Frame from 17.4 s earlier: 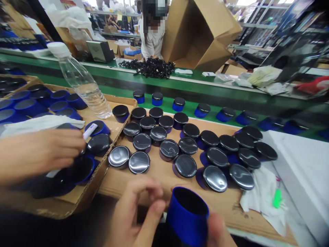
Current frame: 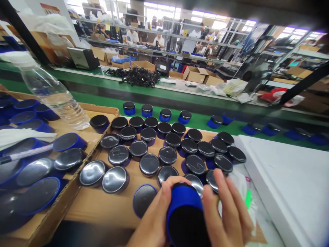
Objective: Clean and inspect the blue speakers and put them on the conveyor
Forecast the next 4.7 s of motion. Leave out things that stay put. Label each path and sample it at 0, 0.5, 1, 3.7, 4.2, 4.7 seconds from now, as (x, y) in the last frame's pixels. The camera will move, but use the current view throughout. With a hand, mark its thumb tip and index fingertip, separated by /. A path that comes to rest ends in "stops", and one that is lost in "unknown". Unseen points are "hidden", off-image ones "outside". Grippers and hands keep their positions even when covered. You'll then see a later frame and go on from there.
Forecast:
blue speaker with black ends: (186, 216) (179, 200) (181, 203) hidden hidden hidden
blue speaker with glossy black cap: (129, 108) (129, 108) (129, 108) (119, 104) (119, 94) (190, 115)
left hand: (167, 175)/(191, 184) (162, 167)/(178, 172) (161, 168)/(177, 172) unknown

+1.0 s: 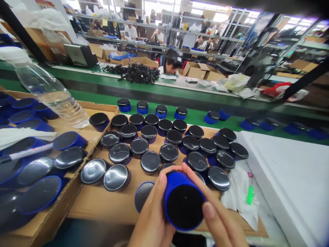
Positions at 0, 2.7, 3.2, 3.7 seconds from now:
blue speaker with glossy black cap: (124, 105) (119, 102) (120, 92) (192, 111)
right hand: (195, 201)/(188, 170) (122, 106)/(126, 101) (124, 99)/(129, 95) (203, 123)/(207, 115)

